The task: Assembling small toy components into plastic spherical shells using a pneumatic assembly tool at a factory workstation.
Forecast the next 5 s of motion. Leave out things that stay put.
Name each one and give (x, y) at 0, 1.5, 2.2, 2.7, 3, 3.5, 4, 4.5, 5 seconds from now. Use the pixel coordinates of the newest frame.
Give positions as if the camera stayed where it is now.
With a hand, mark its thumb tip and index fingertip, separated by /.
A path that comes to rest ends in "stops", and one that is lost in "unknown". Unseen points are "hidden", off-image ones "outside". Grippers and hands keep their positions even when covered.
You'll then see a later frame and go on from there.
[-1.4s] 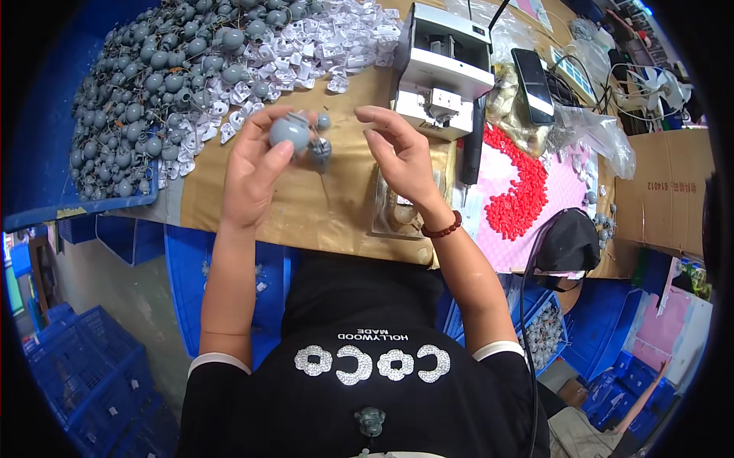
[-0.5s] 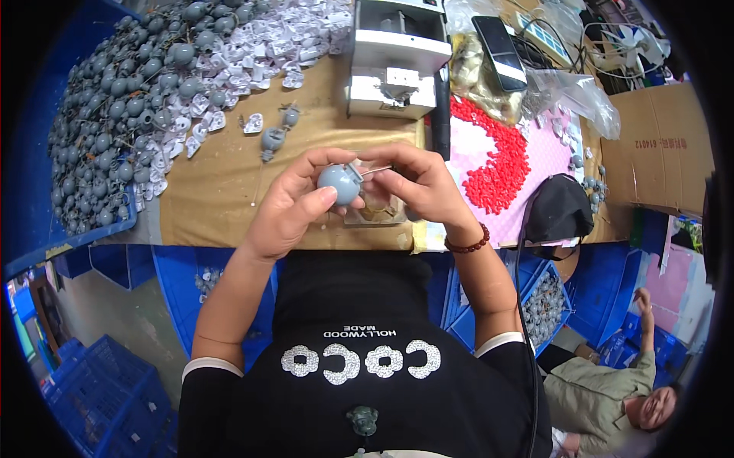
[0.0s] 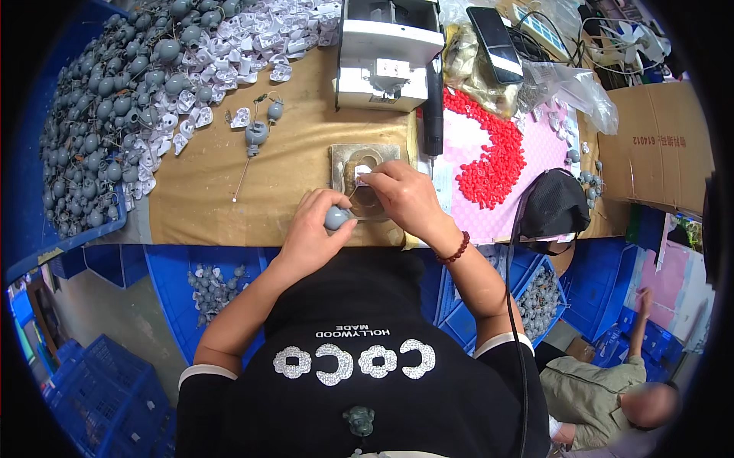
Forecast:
black electric screwdriver: (434, 109) (434, 109) (434, 109) (434, 109) (434, 109) (436, 96) (523, 74) (428, 40) (443, 110)
grey ball toy with cord: (337, 216) (406, 165) (369, 167) (365, 169) (367, 167) (372, 164) (371, 163) (371, 164) (369, 172)
left hand: (348, 221)/(342, 205) (348, 203)/(363, 179) (349, 202)/(360, 186) (351, 203)/(360, 185) (352, 199)/(360, 183) (364, 184)/(367, 161) stops
right hand: (378, 188)/(366, 179) (403, 173)/(410, 160) (373, 179)/(372, 156) (369, 179)/(369, 157) (370, 178)/(375, 153) (429, 110)/(448, 89) (448, 66)/(495, 34) (380, 67)/(406, 28) (377, 139)/(411, 85)

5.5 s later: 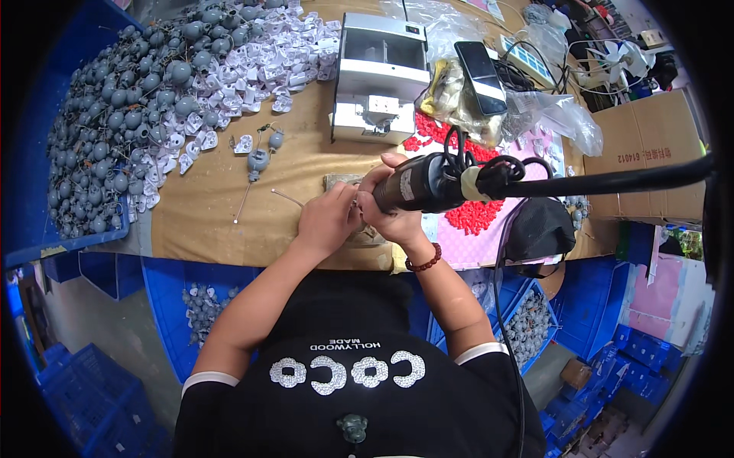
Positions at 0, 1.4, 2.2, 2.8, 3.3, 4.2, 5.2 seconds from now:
black electric screwdriver: (415, 185) (392, 179) (424, 139) stops
grey ball toy with cord: hidden hidden (362, 202) (270, 269) hidden hidden hidden
grey ball toy with cord: (258, 160) (258, 160) (258, 160) (258, 160) (258, 160) (258, 160) (304, 214)
small white plastic piece: (242, 144) (242, 144) (242, 144) (242, 144) (242, 145) (357, 208) (355, 204)
tiny red plastic part: hidden hidden hidden hidden (470, 172) (362, 207) (357, 205)
left hand: (356, 209)/(354, 196) (356, 212)/(355, 193) (355, 216)/(358, 196) (263, 280)/(269, 263) (246, 153)/(237, 147) (356, 216)/(357, 198) (302, 244)/(317, 238)
right hand: (354, 201)/(380, 152) (347, 196)/(352, 177) (368, 192)/(370, 186) (444, 163)/(444, 156) (475, 177)/(474, 177) (367, 212)/(369, 207) (346, 203)/(332, 177)

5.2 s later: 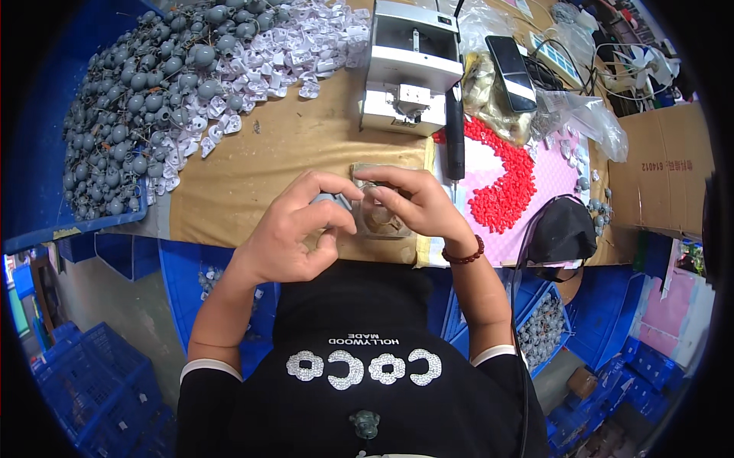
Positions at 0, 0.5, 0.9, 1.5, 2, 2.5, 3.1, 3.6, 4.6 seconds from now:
black electric screwdriver: (454, 132) (454, 132) (454, 132) (454, 132) (454, 132) (454, 132) (454, 132) (454, 132) (525, 78)
grey ball toy with cord: (330, 203) (363, 232) (366, 225) (396, 211) (419, 201) (416, 185) (395, 189) (387, 183) (390, 185)
left hand: (326, 233)/(344, 228) (355, 254)/(365, 249) (357, 248)/(368, 243) (359, 224)/(370, 196) (360, 220)/(381, 195) (366, 217)/(379, 196) (366, 216)/(381, 199) (374, 210)/(380, 192) (381, 201)/(384, 184)
right hand: (374, 193)/(361, 166) (397, 205)/(392, 197) (394, 211)/(384, 198) (389, 212)/(384, 201) (435, 201)/(432, 183) (416, 191)/(420, 179) (397, 201)/(393, 180) (388, 195)/(391, 170) (453, 73)/(494, 39)

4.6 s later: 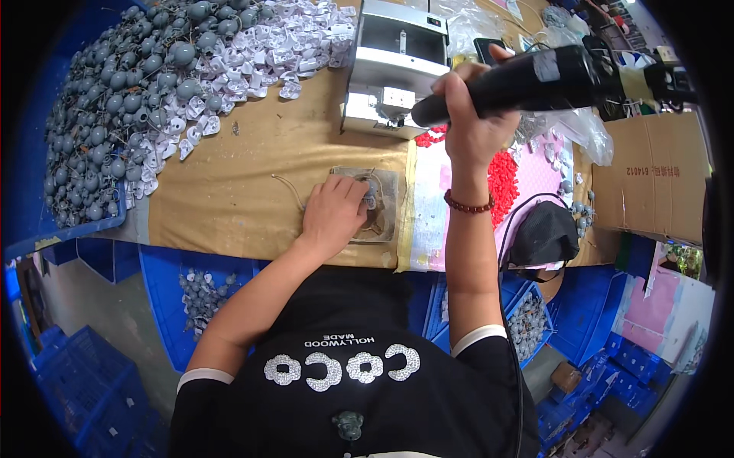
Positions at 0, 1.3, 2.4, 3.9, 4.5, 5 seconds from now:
black electric screwdriver: (516, 86) (426, 183) (438, 127) (432, 137) stops
small white plastic piece: hidden hidden hidden (290, 96) (294, 220) (363, 204)
tiny red plastic part: hidden hidden hidden (458, 188) (383, 201) (371, 201)
left hand: (361, 206)/(365, 189) (362, 207)/(360, 190) (363, 210)/(364, 192) (281, 108)/(286, 100) (288, 234)/(292, 222) (364, 212)/(362, 198)
right hand: (441, 78)/(487, 44) (364, 195)/(385, 153) (435, 150)/(444, 134) (458, 191)/(459, 188) (387, 208)/(391, 204) (377, 207)/(382, 202)

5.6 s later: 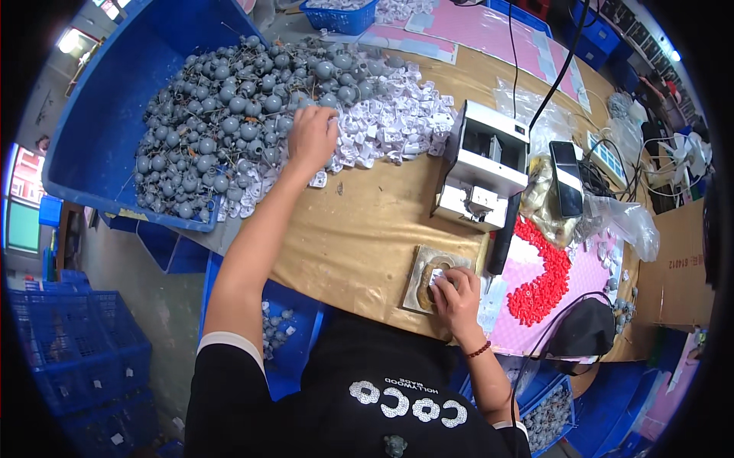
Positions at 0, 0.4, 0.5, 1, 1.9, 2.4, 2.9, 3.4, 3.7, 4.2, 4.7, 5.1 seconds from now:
black electric screwdriver: (503, 232) (503, 232) (503, 232) (503, 232) (503, 232) (503, 232) (503, 232) (503, 232) (503, 232) (519, 216) (532, 166) (519, 228)
grey ball toy with cord: hidden (370, 90) (388, 121) (422, 321) (413, 309) (470, 290) (457, 274) (444, 270) stops
left hand: (339, 127)/(337, 120) (363, 96)/(362, 92) (383, 108)/(386, 102) (449, 284)/(458, 274) (416, 315)/(423, 301) (420, 297)/(437, 279) (418, 296)/(436, 280) (421, 291)/(432, 281) (434, 282)/(442, 268) stops
right hand: (436, 290)/(440, 282) (454, 284)/(466, 270) (467, 278)/(477, 264) (455, 293)/(453, 278) (445, 292)/(438, 281) (464, 296)/(464, 279) (456, 286)/(461, 265) (444, 279)/(447, 258) (451, 273)/(459, 253) (505, 227)/(532, 211) (498, 164)/(520, 143) (471, 239)/(499, 199)

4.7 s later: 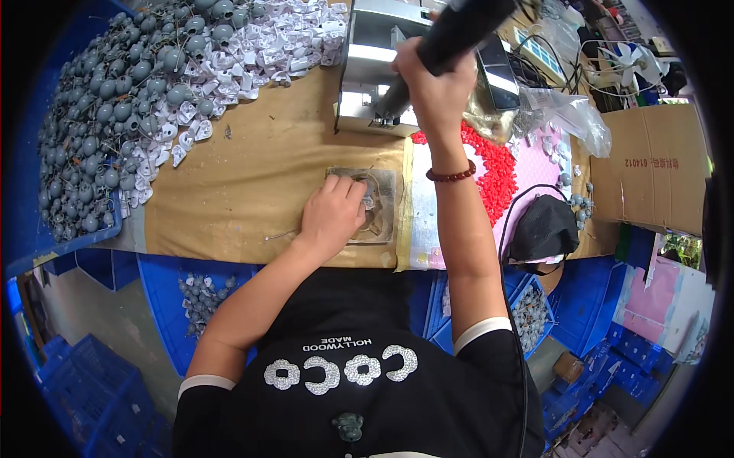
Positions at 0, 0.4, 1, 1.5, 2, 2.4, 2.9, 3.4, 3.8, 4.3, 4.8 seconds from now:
black electric screwdriver: (447, 44) (445, 120) (440, 150) (418, 178) (401, 194) (443, 127) (437, 129) stops
grey ball toy with cord: (367, 192) (366, 191) hidden hidden hidden (363, 188) (366, 195) (355, 200) hidden hidden hidden
small white plastic piece: hidden hidden hidden hidden hidden hidden hidden hidden hidden (245, 97) (256, 171)
left hand: (360, 208)/(363, 188) (360, 208)/(361, 188) (359, 207)/(362, 188) (363, 204)/(359, 189) (358, 201)/(358, 188) (355, 206)/(355, 185) (354, 210)/(356, 193) (341, 216)/(344, 198) (228, 232)/(230, 212) (235, 106)/(243, 93) (250, 178)/(263, 156)
right hand: (401, 48)/(427, 22) (383, 145)/(410, 90) (372, 177)/(400, 121) (358, 195)/(376, 154) (351, 207)/(364, 175) (388, 159)/(403, 128) (394, 174)/(401, 155) (368, 172)/(368, 164) (451, 207)/(448, 198) (434, 203)/(434, 194) (385, 191)/(389, 185)

